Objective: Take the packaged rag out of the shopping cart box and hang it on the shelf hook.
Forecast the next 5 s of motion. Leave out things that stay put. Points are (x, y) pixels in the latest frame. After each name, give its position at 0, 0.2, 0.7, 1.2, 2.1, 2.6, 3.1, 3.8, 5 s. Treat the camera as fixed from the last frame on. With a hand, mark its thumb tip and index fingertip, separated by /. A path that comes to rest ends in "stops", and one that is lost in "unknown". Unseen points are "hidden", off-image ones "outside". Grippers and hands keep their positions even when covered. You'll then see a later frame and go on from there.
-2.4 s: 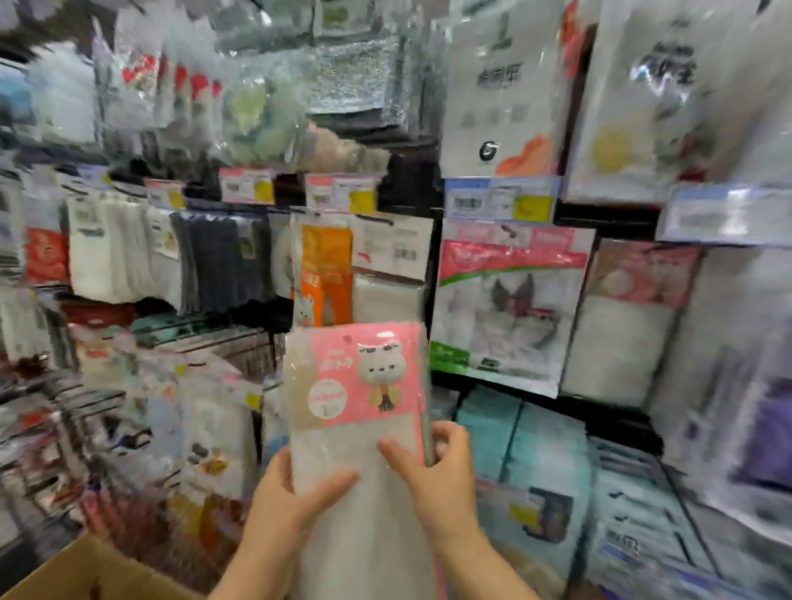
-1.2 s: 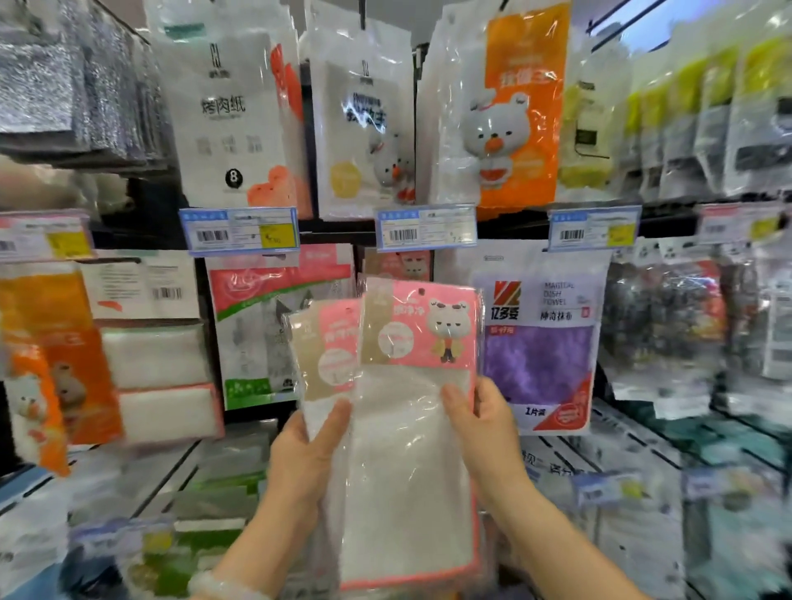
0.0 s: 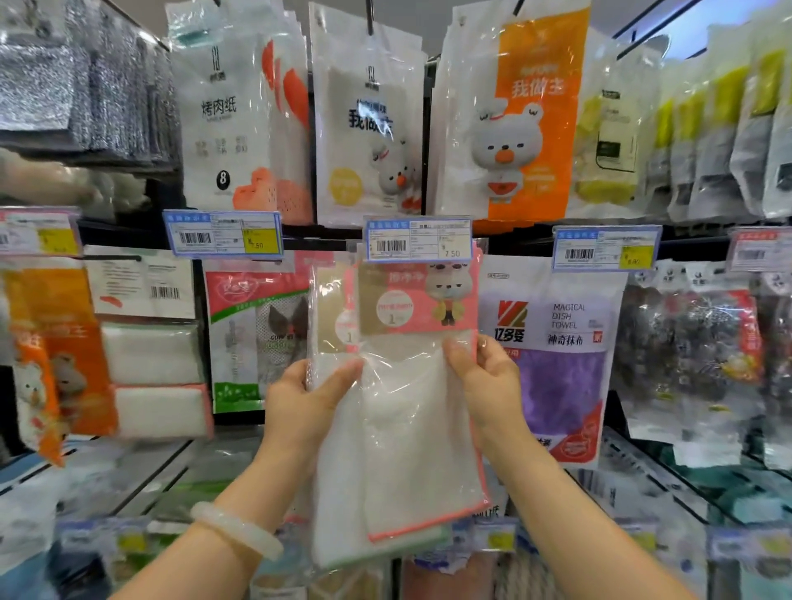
packaged white rag with pink trim: (423, 396) (423, 395) (430, 396) (427, 395) (401, 344) (401, 344) (401, 344) hidden hidden
packaged white rag with green trim: (338, 427) (341, 427) (343, 430) (340, 442) (268, 445) (355, 449) (393, 442) (413, 391) (406, 330)
packaged white rag with green trim: hidden hidden hidden hidden hidden hidden (309, 431) (316, 450) (311, 448)
left hand: (357, 362)/(344, 360) (362, 358)/(347, 356) (368, 364)/(350, 359) (356, 369)/(340, 371) (242, 396)/(232, 395) (307, 394)/(302, 394) (331, 387)/(322, 389) (327, 382)/(315, 378) (289, 392)/(273, 392)
right hand: (443, 342)/(443, 342) (448, 339)/(449, 336) (462, 315)/(455, 350) (452, 323)/(452, 362) (357, 320)/(368, 334) (388, 377)/(413, 389) (430, 366)/(441, 372) (438, 315)/(456, 322) (329, 393)/(368, 364)

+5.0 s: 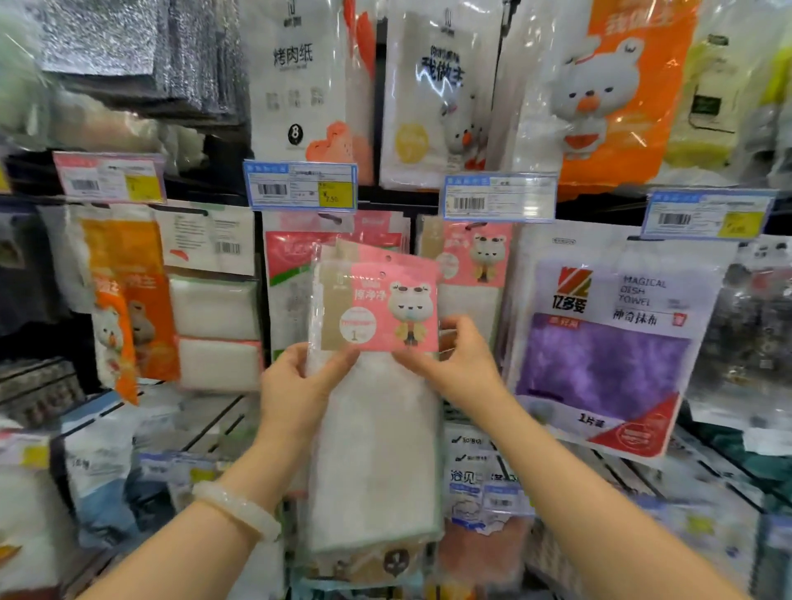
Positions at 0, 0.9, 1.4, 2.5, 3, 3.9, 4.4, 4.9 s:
packaged white rag with green trim: (376, 402) (483, 342) (473, 346) (469, 236) hidden hidden hidden hidden
packaged white rag with pink trim: hidden (381, 378) (369, 377) (449, 383) (465, 352) (456, 303) hidden hidden
packaged white rag with green trim: hidden hidden hidden (364, 365) (368, 367) (336, 366) (461, 358) (471, 351)
left hand: (353, 348)/(336, 347) (381, 336)/(373, 340) (353, 335)/(344, 340) (373, 347)/(366, 345) (362, 345)/(361, 346) (305, 352)/(304, 346) (431, 355)/(427, 346) (442, 336)/(436, 328)
right hand: (392, 352)/(428, 327) (503, 287)/(548, 233) (485, 289)/(524, 239) (476, 338)/(492, 306) (498, 297)/(521, 251) (408, 302)/(438, 266) (496, 313)/(524, 258) (500, 295)/(531, 235)

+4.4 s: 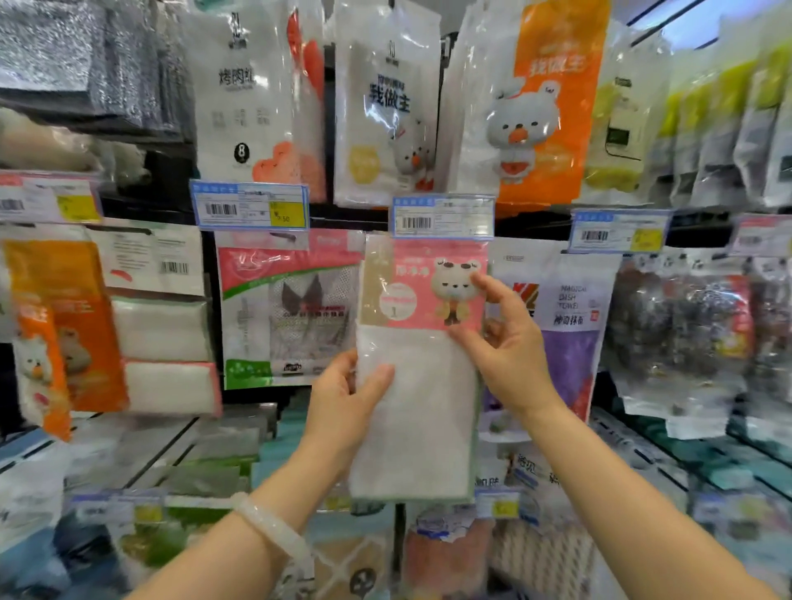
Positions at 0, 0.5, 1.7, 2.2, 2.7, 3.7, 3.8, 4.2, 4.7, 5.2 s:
packaged white rag with green trim: (417, 369) (425, 361) (424, 320) stops
packaged white rag with green trim: hidden hidden outside outside outside outside outside outside (91, 544) (437, 431)
left hand: (388, 367)/(383, 358) (398, 348)/(392, 341) (307, 393)/(278, 372) outside unknown
right hand: (447, 324)/(470, 271) (451, 307)/(476, 250) (310, 356)/(321, 313) outside outside outside outside outside (118, 493)/(128, 492) (468, 377)/(487, 362)

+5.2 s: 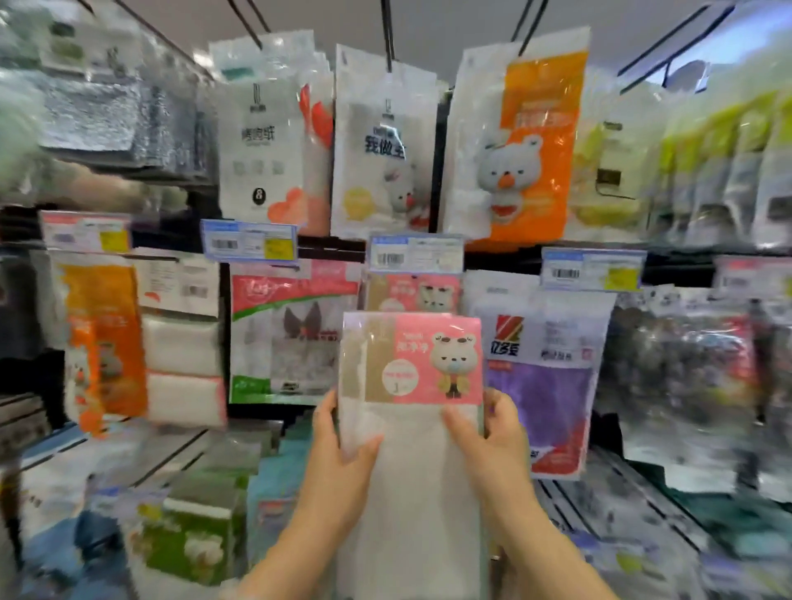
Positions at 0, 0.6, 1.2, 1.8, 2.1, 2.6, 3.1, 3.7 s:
packaged white rag with green trim: (411, 458) (403, 387) (413, 388) (411, 364) (412, 356) (412, 356) hidden hidden
packaged white rag with pink header: hidden (322, 429) (316, 456) (278, 458) (259, 451) (367, 422) (414, 381) (406, 376)
left hand: (383, 437)/(346, 387) (354, 358)/(311, 309) (363, 364)/(340, 312) (296, 390)/(281, 347) (251, 396)/(250, 367) (344, 393)/(320, 334) (386, 382)/(367, 296) (381, 378)/(365, 306)
right hand: (441, 407)/(459, 393) (431, 339)/(450, 327) (433, 338)/(443, 303) (394, 349)/(405, 300) (375, 336)/(388, 305) (408, 359)/(416, 338) (446, 319)/(456, 272) (399, 347)/(401, 294)

